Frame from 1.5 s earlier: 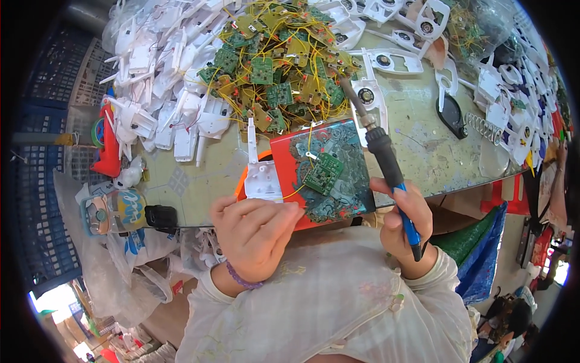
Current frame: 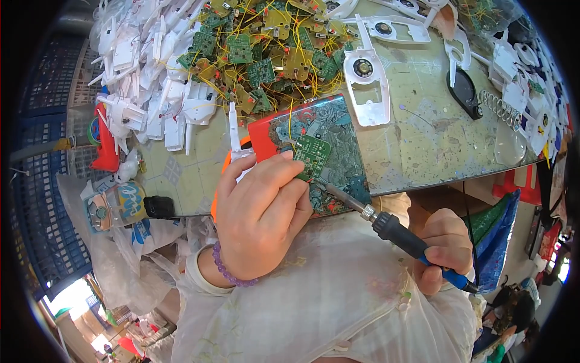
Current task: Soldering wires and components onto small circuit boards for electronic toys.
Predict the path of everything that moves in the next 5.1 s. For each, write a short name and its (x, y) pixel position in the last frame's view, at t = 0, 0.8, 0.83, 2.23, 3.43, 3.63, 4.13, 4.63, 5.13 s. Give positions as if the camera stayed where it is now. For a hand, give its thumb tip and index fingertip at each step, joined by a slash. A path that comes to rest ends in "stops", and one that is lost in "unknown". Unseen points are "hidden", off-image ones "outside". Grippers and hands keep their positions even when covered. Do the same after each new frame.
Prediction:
blue and black soldering iron: (397, 233) (398, 233) (399, 234) (545, 193) (514, 121) stops
green circuit board with yellow wires: hidden hidden hidden (301, 156) (250, 147) (247, 145) (236, 162) (239, 173) (241, 184)
right hand: (425, 278)/(429, 254) (430, 279)/(434, 253) (430, 280)/(433, 254) (555, 205)/(552, 199) (281, 201)/(260, 138) (264, 194)/(272, 156) (276, 190)/(268, 168) (261, 210)/(246, 207) (284, 184)/(295, 141)

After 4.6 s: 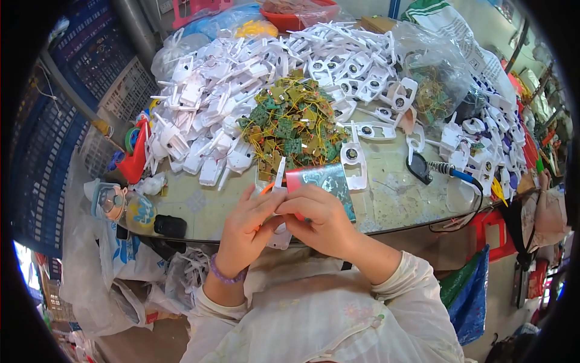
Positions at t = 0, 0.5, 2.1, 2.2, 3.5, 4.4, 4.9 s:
blue and black soldering iron: (455, 173) (455, 173) (455, 173) (455, 173) (396, 227) (362, 217) (377, 219)
white toy front cover with speaker: (353, 163) (353, 163) (312, 187) (313, 187) (321, 192) stops
left hand: (276, 220)/(280, 193) (280, 205)/(282, 200) (302, 218)/(304, 207) (303, 218)/(304, 208) (306, 200)/(306, 198) stops
right hand: (285, 219)/(280, 210) (303, 204)/(316, 176) (317, 215)/(317, 203) (319, 216)/(319, 204) (438, 247)/(428, 236) (378, 247)/(384, 229) (397, 256)/(402, 235)

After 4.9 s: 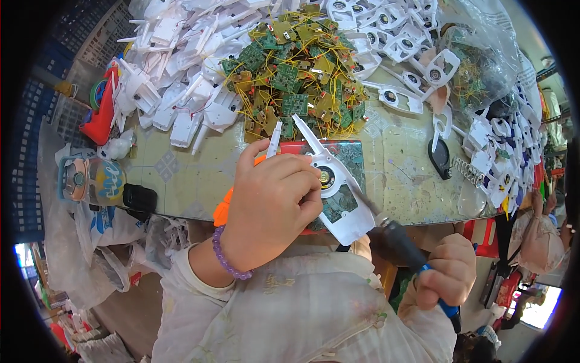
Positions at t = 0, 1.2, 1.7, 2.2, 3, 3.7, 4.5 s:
blue and black soldering iron: (405, 250) (389, 201) (424, 249) (411, 254) (424, 247) (440, 255) (493, 194)
right hand: (415, 300)/(426, 273) (376, 257)/(391, 222) (427, 278)/(423, 258) (409, 280)/(414, 259) (408, 263)/(417, 250) (436, 280)/(441, 258) (496, 193)/(490, 196)

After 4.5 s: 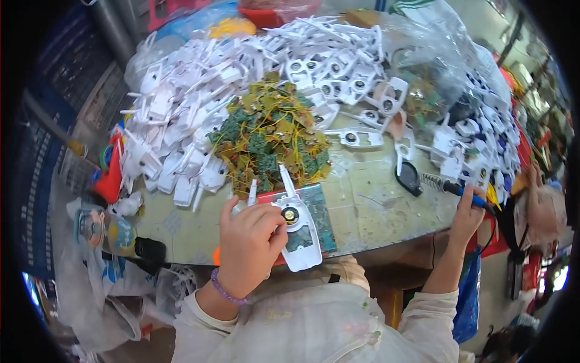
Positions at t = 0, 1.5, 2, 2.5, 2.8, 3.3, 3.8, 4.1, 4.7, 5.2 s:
blue and black soldering iron: (458, 190) (442, 184) stops
green circuit board with yellow wires: hidden (247, 239) (224, 232) hidden hidden hidden hidden hidden hidden hidden
white toy back casing with antenna: hidden (251, 256) (232, 250) (180, 282) (172, 315) hidden hidden hidden hidden hidden
white toy front cover with speaker: (295, 231) (274, 229) (249, 216) (201, 264) (177, 309) hidden hidden hidden hidden hidden
white toy back casing with antenna: hidden hidden hidden hidden hidden hidden hidden (179, 129) (217, 209) (245, 236)
red and teal patterned box: (299, 222) (299, 222) (299, 222) (299, 222) (299, 222) (288, 220) (295, 224) (294, 221) (287, 222) (286, 229)
left hand: (280, 226)/(279, 224) (243, 209)/(242, 199) (202, 195)/(215, 189) (167, 233)/(178, 217) (162, 291)/(162, 286) (152, 266)/(131, 267) (197, 126)/(178, 121) (188, 124)/(177, 126) (227, 244)/(203, 212) (267, 270)/(237, 245)
right hand: (468, 187)/(464, 192) (286, 269)/(282, 258) (266, 267)/(254, 260) (252, 303)/(230, 310) (290, 289)/(273, 286) (317, 253)/(309, 246) (330, 239)/(327, 234) (329, 239)/(326, 234) (325, 234)/(320, 228) (315, 240)/(311, 234)

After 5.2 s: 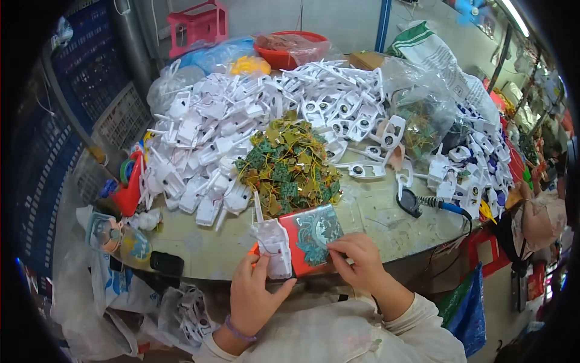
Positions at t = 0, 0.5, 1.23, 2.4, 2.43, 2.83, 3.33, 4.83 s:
green circuit board with yellow wires: hidden hidden (301, 137) (329, 171) (325, 185) (310, 233) stops
left hand: (290, 280)/(264, 257) (272, 265)/(259, 262) (246, 225)/(242, 209) (282, 225)/(269, 198) (276, 235)/(266, 215) (272, 273)/(259, 269) (276, 246)/(273, 235) (294, 256)/(297, 245)
right hand: (334, 252)/(332, 245) (338, 160)/(336, 155) (314, 133)/(311, 132) (330, 190)/(329, 179) (333, 195)/(330, 185) (316, 229)/(317, 221) (324, 234)/(322, 225) (318, 239)/(315, 221)

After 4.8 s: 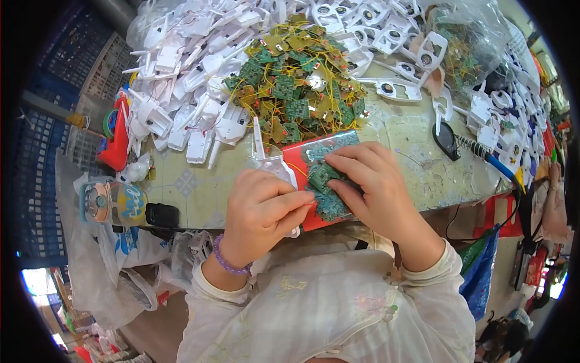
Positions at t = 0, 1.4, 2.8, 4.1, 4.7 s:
blue and black soldering iron: (485, 154) (525, 188) (384, 253) (378, 255) (375, 256)
right hand: (336, 184)/(333, 160) (544, 202)/(542, 195) (387, 295)/(401, 278) (381, 295)/(393, 284) (378, 298)/(391, 287)

